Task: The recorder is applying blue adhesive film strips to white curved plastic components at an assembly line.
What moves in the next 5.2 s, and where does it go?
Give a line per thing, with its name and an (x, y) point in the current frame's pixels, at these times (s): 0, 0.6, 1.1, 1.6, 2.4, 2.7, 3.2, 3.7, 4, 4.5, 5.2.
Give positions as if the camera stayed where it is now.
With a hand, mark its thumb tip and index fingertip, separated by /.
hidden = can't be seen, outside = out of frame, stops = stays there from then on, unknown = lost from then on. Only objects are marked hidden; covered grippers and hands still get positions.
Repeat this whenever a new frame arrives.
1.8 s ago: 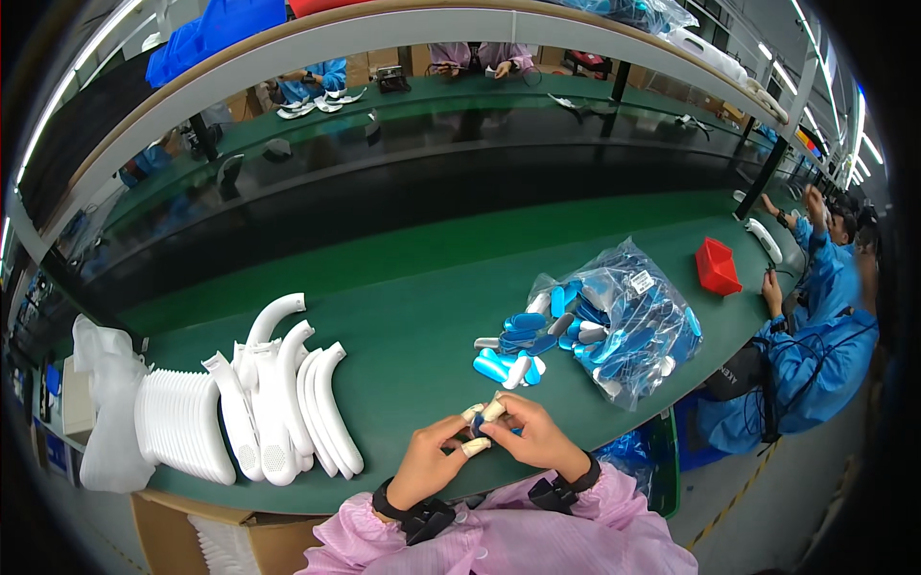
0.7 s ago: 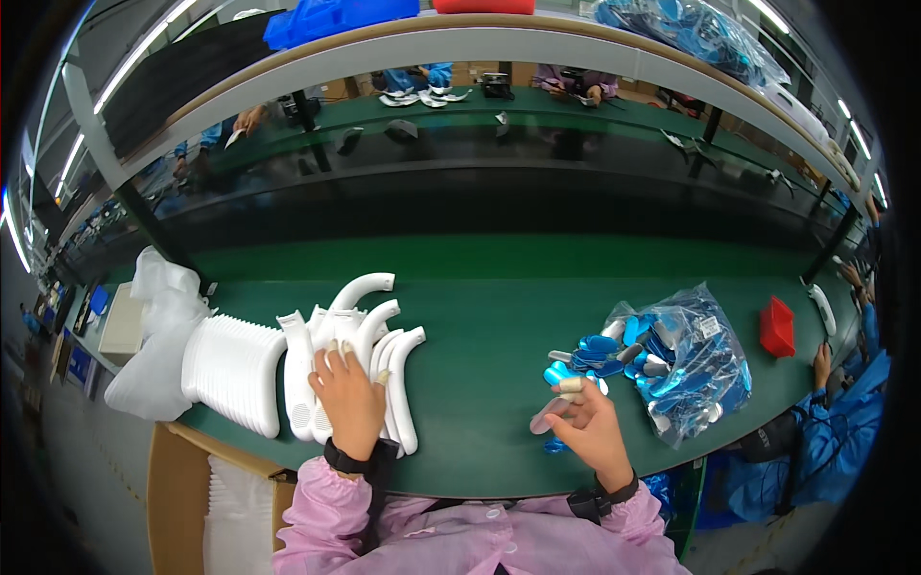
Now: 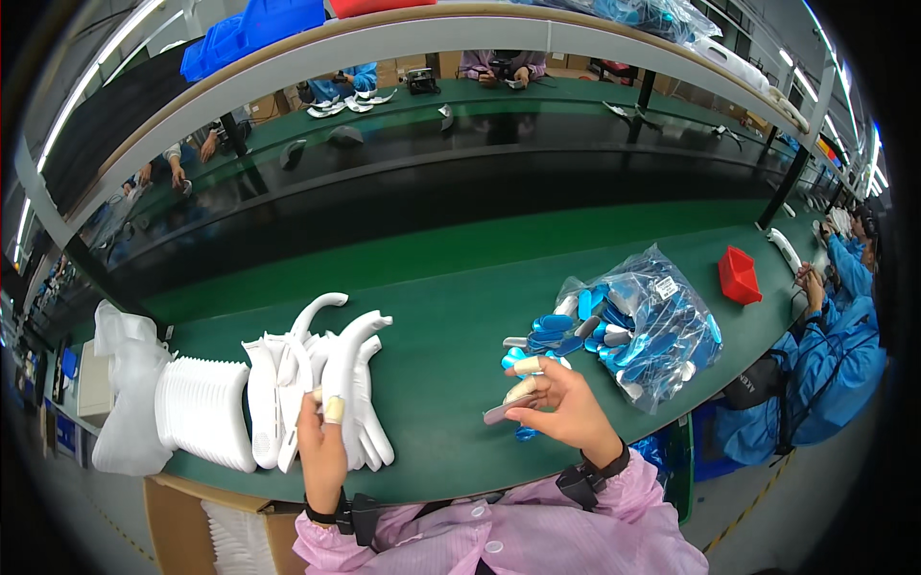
white curved plastic housing: (340, 377) (421, 395) (469, 409) (464, 405) (650, 221) stops
white curved plastic housing: hidden hidden (347, 430) (347, 430) (348, 409) (419, 418) (428, 385) (428, 385) (428, 385) (428, 385) (439, 403)
gray oval insert: (504, 411) (462, 422) (479, 418) (472, 422) (650, 221) stops
gray oval insert: hidden hidden hidden hidden hidden (516, 359) (493, 405) (499, 420) (502, 428) (454, 405) (492, 396)
left hand: (334, 402)/(331, 389) (409, 416)/(421, 397) (453, 420)/(468, 406) (479, 441)/(463, 389) (351, 434)/(334, 414) (416, 406)/(408, 387) (496, 438)/(484, 387) (500, 446)/(497, 401) (499, 450)/(498, 409) (446, 408)/(447, 392) (437, 419)/(415, 382)
right hand: (510, 414)/(507, 374) (470, 411)/(460, 384) (477, 419)/(473, 394) (477, 404)/(483, 378) (510, 342)/(512, 316) (520, 374)/(524, 368) (497, 414)/(501, 408) (497, 433)/(501, 426) (499, 442)/(503, 432) (547, 423)/(551, 417) (507, 398)/(505, 381)

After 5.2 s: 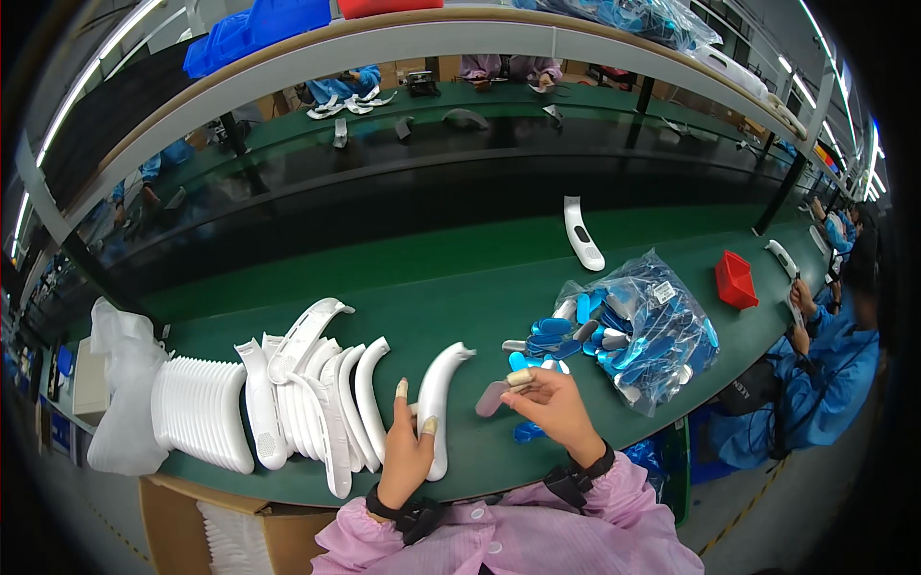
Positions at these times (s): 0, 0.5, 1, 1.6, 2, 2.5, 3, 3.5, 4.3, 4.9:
white curved plastic housing: (435, 405) (461, 409) (467, 416) (437, 384) (623, 234) stops
white curved plastic housing: (368, 398) (368, 398) (368, 398) (368, 398) (370, 387) (396, 390) (398, 400) (398, 400) (410, 395) (456, 412)
white curved plastic housing: hidden hidden hidden hidden hidden (372, 407) (372, 407) (372, 407) (384, 396) (406, 397)
gray oval insert: (491, 398) (471, 417) (477, 425) (441, 393) (613, 234) stops
gray oval insert: hidden hidden hidden hidden hidden (526, 368) (484, 418) (463, 419) (486, 402) (465, 418)
left hand: (433, 421)/(411, 384) (460, 439)/(443, 388) (469, 449)/(455, 390) (455, 423)/(429, 372) (386, 412)/(367, 386) (438, 420)/(419, 388) (492, 450)/(484, 398) (469, 436)/(475, 410) (442, 433)/(409, 390) (444, 429)/(443, 391)
right hand: (503, 400)/(501, 384) (481, 419)/(479, 400) (483, 430)/(483, 405) (471, 437)/(462, 403) (503, 325)/(509, 307) (526, 371)/(531, 367) (486, 432)/(491, 426) (545, 401)/(552, 394) (495, 405)/(495, 385) (472, 419)/(470, 394)

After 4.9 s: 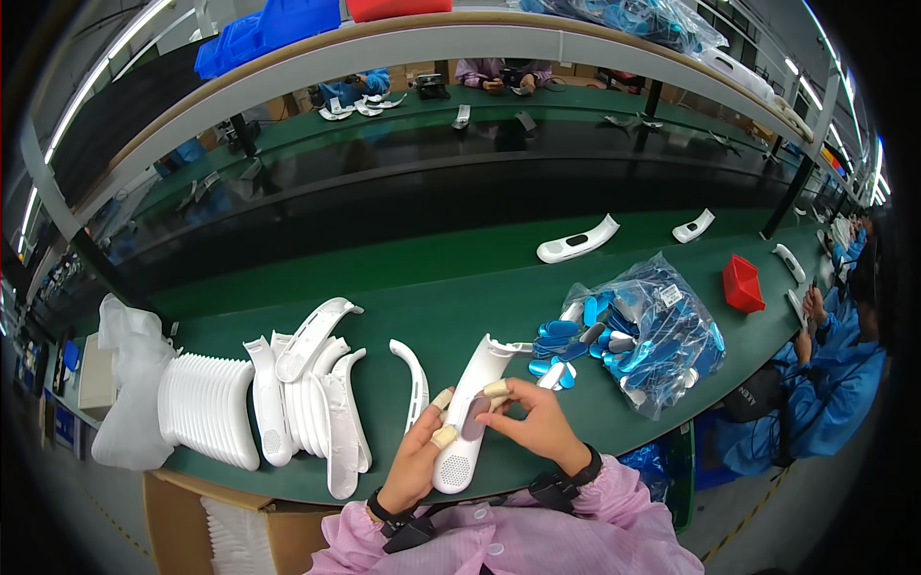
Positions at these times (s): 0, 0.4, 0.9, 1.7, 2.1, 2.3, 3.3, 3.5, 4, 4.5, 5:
white curved plastic housing: (466, 413) (468, 410) (473, 410) (451, 330) (477, 249) stops
white curved plastic housing: (417, 395) (417, 395) (417, 395) (394, 391) (383, 396) (415, 400) stops
gray oval insert: (476, 417) (477, 418) (480, 418) (455, 332) (478, 246) stops
gray oval insert: hidden hidden hidden hidden hidden (542, 369) (521, 401) (500, 412) (488, 416) (490, 423) (496, 429)
left hand: (453, 430)/(453, 392) (473, 448)/(457, 389) (475, 445)/(459, 390) (431, 417)/(412, 384) (395, 422)/(391, 387) (422, 420)/(414, 385) (510, 438)/(502, 386) (502, 447)/(497, 396) (494, 458)/(488, 403) (486, 442)/(482, 414) (486, 439)/(477, 419)
right hand: (481, 420)/(480, 395) (476, 425)/(481, 402) (477, 429)/(487, 398) (494, 362)/(486, 348) (526, 362)/(517, 342) (552, 386)/(548, 376) (504, 418)/(510, 413) (496, 424)/(500, 419) (493, 431)/(499, 421) (495, 431)/(499, 420) (506, 419)/(510, 415)

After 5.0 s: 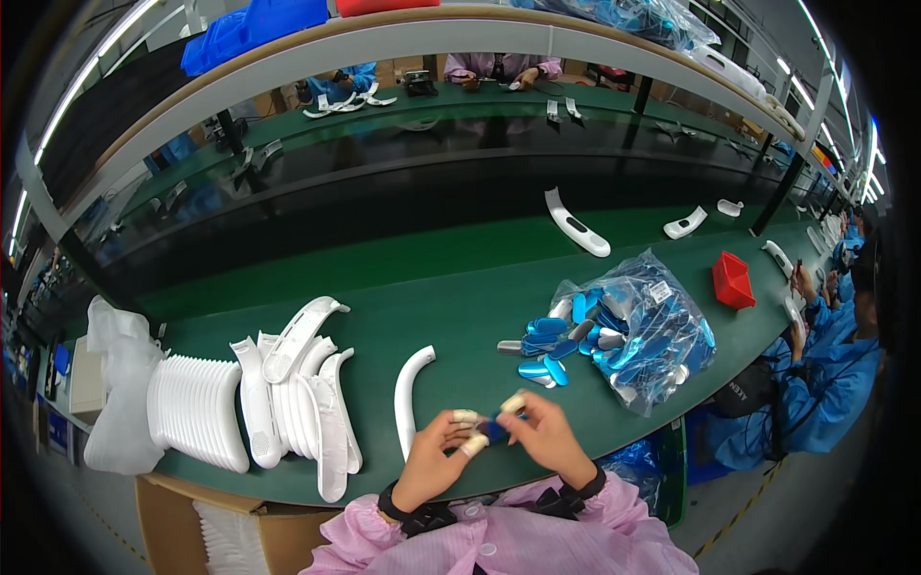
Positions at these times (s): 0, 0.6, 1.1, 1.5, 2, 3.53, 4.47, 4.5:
white curved plastic housing: (404, 397) (404, 397) (449, 412) (453, 413) (460, 416) (620, 225) stops
gray oval insert: (489, 428) (478, 421) (460, 419) (460, 421) (467, 429) (526, 224) stops
gray oval insert: hidden hidden hidden hidden hidden (527, 363) (483, 392) (483, 392)
left hand: (479, 439)/(471, 419) (460, 432)/(452, 414) (436, 427)/(429, 387) (460, 438)/(443, 387) (469, 450)/(448, 390) (440, 428)/(435, 399) (493, 434)/(479, 388) (492, 435)/(478, 388)
right hand: (500, 418)/(504, 414) (494, 428)/(495, 409) (469, 411)/(462, 398) (464, 420)/(462, 402) (474, 409)/(475, 385) (520, 372)/(526, 362) (495, 405)/(499, 399) (494, 408)/(497, 402)

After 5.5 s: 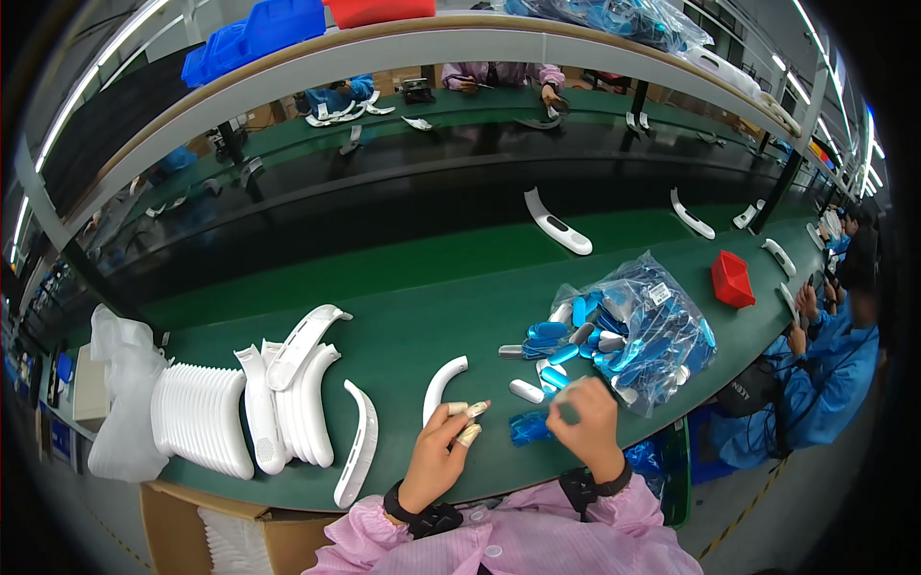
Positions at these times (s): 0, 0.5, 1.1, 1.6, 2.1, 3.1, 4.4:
white curved plastic housing: (435, 398) (435, 398) (466, 418) (471, 428) (467, 424) (603, 233) (603, 233)
white curved plastic housing: (302, 345) (302, 345) (302, 345) (302, 345) (302, 345) (293, 351) (448, 391)
gray oval insert: (469, 413) (515, 402) (472, 428) (477, 438) (473, 438) (606, 230) (606, 230)
gray oval insert: hidden hidden hidden hidden hidden (526, 387) (492, 425)
left hand: (477, 431)/(482, 409) (465, 423)/(447, 383) (454, 427)/(454, 396) (478, 467)/(468, 401) (472, 460)/(461, 397) (305, 385)/(303, 369) (493, 447)/(491, 423)
right hand: (549, 414)/(554, 408) (525, 396)/(519, 382) (477, 423)/(472, 408) (480, 435)/(482, 423) (479, 425)/(483, 397) (515, 371)/(519, 357) (503, 430)/(507, 425)

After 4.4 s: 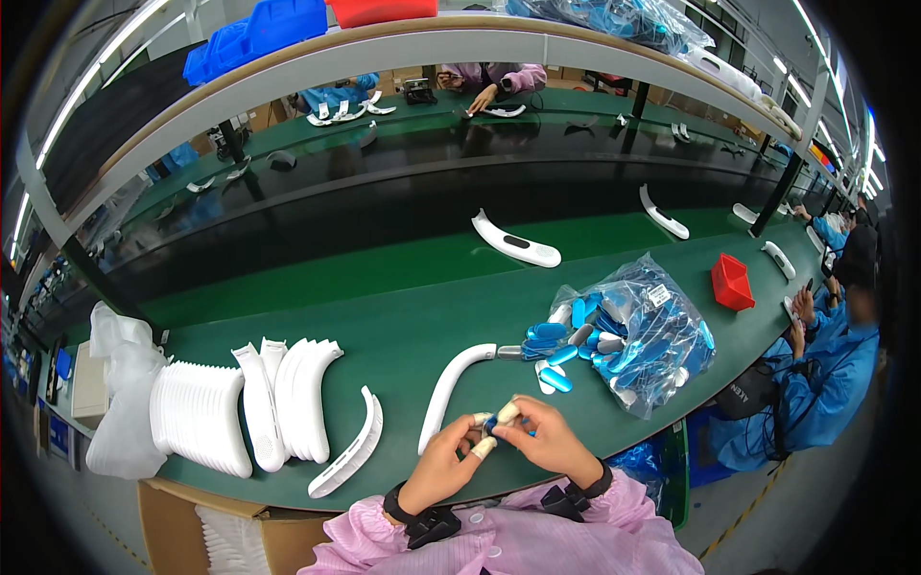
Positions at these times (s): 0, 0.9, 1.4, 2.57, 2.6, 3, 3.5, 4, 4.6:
white curved plastic housing: (445, 390) (445, 386) (461, 399) (450, 397) (451, 397) (454, 401) (454, 401) (440, 395) (480, 243)
gray oval insert: (488, 424) (501, 402) (467, 411) (453, 407) (454, 407) (459, 413) (460, 412) (444, 406) (483, 240)
left hand: (489, 446)/(487, 422) (440, 419)/(426, 378) (455, 457)/(434, 390) (445, 429)/(439, 394) (446, 430)/(440, 394) (453, 438)/(445, 401) (450, 437)/(445, 400) (440, 429)/(432, 394) (354, 464)/(354, 432)
right hand: (499, 429)/(502, 424) (511, 407)/(510, 389) (477, 411)/(476, 388) (478, 437)/(485, 431) (477, 441)/(484, 435) (476, 443)/(484, 438) (497, 432)/(502, 427) (512, 432)/(511, 395) (515, 317)/(513, 302)

